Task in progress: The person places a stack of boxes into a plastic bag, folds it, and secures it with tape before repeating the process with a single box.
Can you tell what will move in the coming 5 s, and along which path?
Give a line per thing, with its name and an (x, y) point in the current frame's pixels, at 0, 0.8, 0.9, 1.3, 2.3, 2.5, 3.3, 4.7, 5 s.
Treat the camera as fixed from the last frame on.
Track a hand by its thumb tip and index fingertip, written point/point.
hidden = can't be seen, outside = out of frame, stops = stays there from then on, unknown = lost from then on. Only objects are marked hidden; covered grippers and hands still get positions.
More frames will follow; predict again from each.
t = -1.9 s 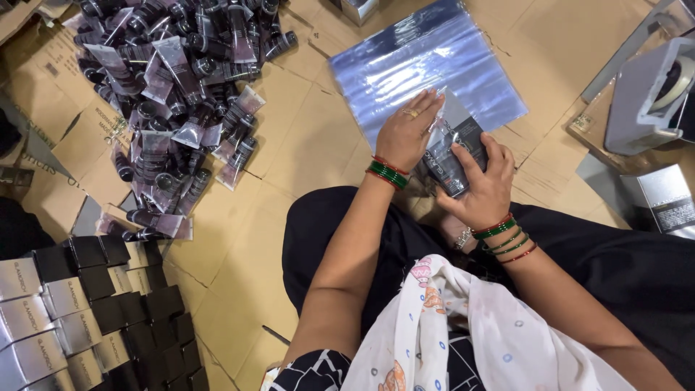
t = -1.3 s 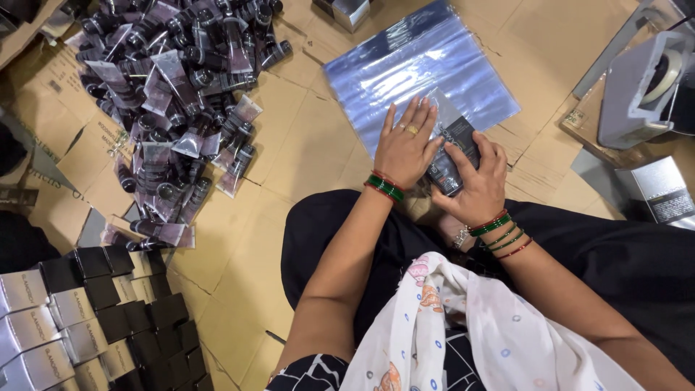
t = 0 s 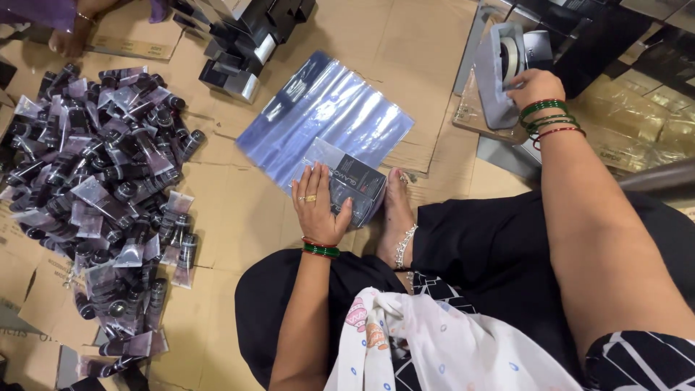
clear tape roll with black hub: (508, 59) (503, 72) (503, 73) (509, 67) (503, 66) (505, 66) (508, 63) (501, 69) (500, 69)
right hand: (509, 95)/(514, 84) (514, 103)/(510, 101) (514, 102)/(512, 99) (529, 118)/(523, 115) (516, 113)/(517, 105) (512, 114)/(514, 103) (518, 125)/(528, 115) (518, 114)/(522, 120) (516, 112)/(522, 111)

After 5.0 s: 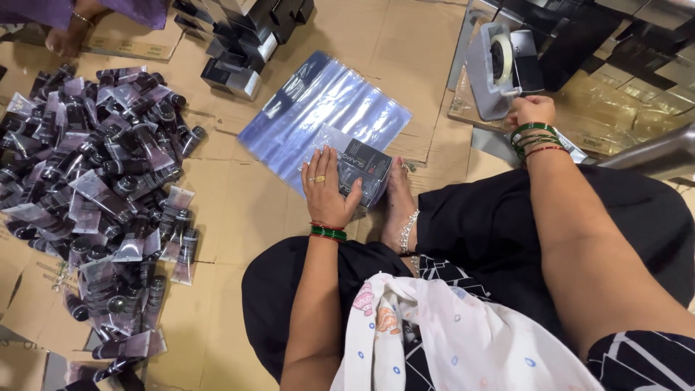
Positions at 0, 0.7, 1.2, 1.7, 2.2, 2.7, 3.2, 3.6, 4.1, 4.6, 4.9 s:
black and silver boxes in clear plastic bag: (354, 166) (354, 165) (355, 166) (355, 166) (357, 168) (356, 166) (359, 166) (358, 163) (347, 160) stops
left hand: (357, 181)/(331, 150) (358, 181)/(332, 150) (359, 183)/(334, 151) (359, 183)/(334, 151) (360, 184)/(334, 152) (360, 184)/(334, 152) (361, 183)/(335, 151) (362, 181)/(335, 147) (364, 178)/(324, 141) (365, 179)/(315, 141) (366, 179)/(328, 143)
right hand: (516, 102)/(522, 101) (510, 102)/(515, 108) (516, 99)/(529, 75) (516, 100)/(529, 57) (517, 101)/(522, 58) (516, 103)/(523, 53) (518, 110)/(523, 54) (531, 111)/(545, 52) (359, 140)/(370, 89) (343, 150)/(350, 100) (345, 150)/(353, 105)

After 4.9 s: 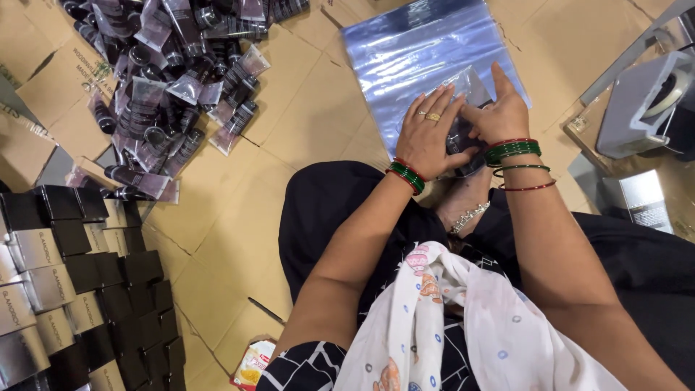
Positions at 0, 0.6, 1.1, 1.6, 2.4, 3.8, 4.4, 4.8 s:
black and silver boxes in clear plastic bag: (465, 117) (470, 118) (473, 123) (461, 124) (454, 138) (457, 149) stops
left hand: (473, 151)/(460, 93) (474, 149)/(460, 92) (475, 141)/(462, 97) (427, 110)/(412, 95) (424, 112)/(422, 86) (445, 98)/(434, 88) (441, 100)/(420, 71) (447, 106)/(440, 99)
right hand: (464, 112)/(499, 68) (476, 127)/(503, 105) (490, 159)/(528, 123) (510, 146)/(476, 146) (449, 200)/(519, 144) (441, 207)/(498, 162) stops

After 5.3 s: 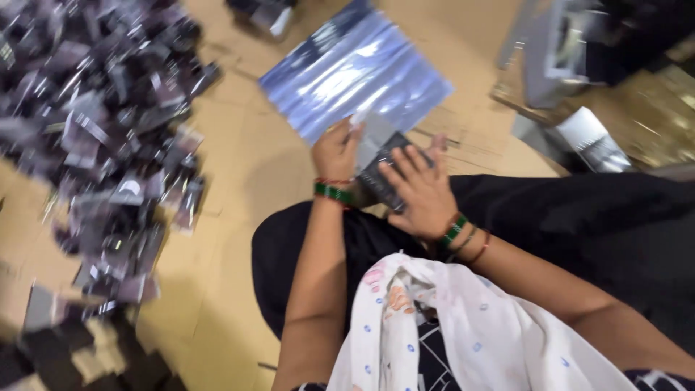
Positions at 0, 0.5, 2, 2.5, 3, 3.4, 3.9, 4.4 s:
clear tape roll with black hub: (569, 38) (569, 38) (585, 33) (580, 37) (579, 44) (580, 37) stops
left hand: (360, 126)/(356, 118) (381, 149)/(368, 124) (368, 154)/(365, 124) stops
right hand: (392, 217)/(383, 165) (396, 213)/(386, 163) (590, 46)/(615, 40) (601, 33)/(605, 36) (581, 57)/(596, 55) (580, 72)/(610, 45) (577, 55)/(600, 50) (579, 64)/(599, 55)

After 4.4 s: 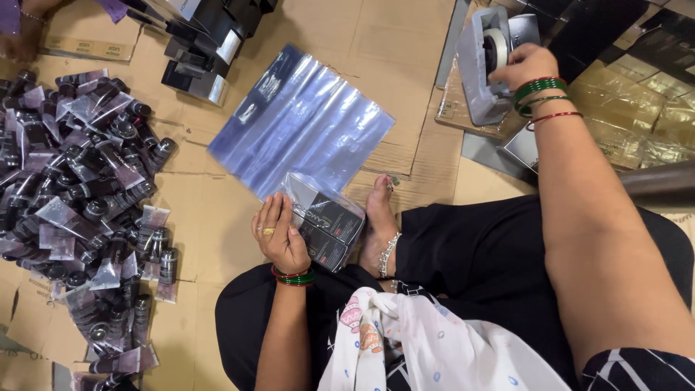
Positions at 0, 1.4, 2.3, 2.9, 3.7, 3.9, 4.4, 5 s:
black and silver boxes in clear plastic bag: (321, 222) (268, 242) (268, 242) (292, 209) (310, 206) (299, 206) (280, 211) (285, 207)
clear tape roll with black hub: (494, 52) (345, 202) (337, 257) (360, 249) (338, 229) (334, 219) (335, 208) (338, 207)
left hand: (293, 226)/(286, 197) (321, 216)/(317, 205) (326, 247)/(322, 242) (267, 195)/(214, 182) (310, 204)/(300, 183) (308, 204)/(297, 186) (296, 204)/(273, 186) (305, 200)/(293, 180)
right hand: (494, 79)/(510, 67) (387, 190)/(364, 170) (357, 244)/(343, 220) (366, 207)/(358, 213) (322, 188)/(327, 198) (314, 179)/(319, 191) (309, 175)/(321, 186) (311, 175)/(322, 183)

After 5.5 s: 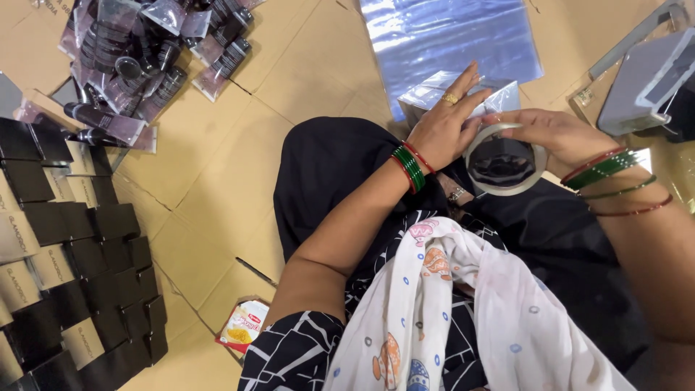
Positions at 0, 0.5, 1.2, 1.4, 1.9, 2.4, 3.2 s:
black and silver boxes in clear plastic bag: (456, 113) (481, 136) (498, 153) (493, 161) (484, 163) (475, 156) (464, 176)
clear tape roll with black hub: (505, 159) (522, 188) (538, 251) (545, 257) (533, 249) (518, 242) (556, 292)
left hand: (479, 120)/(490, 91) (481, 123)/(493, 94) (491, 215)/(503, 135) (471, 213)/(508, 140) (488, 163)/(483, 136) (459, 202)/(514, 151) (484, 186)/(565, 158)
right hand: (506, 131)/(485, 125) (528, 150)/(513, 144) (531, 211)/(513, 216) (536, 215)/(516, 220) (523, 205)/(503, 212) (511, 200)/(494, 206) (529, 227)/(509, 223)

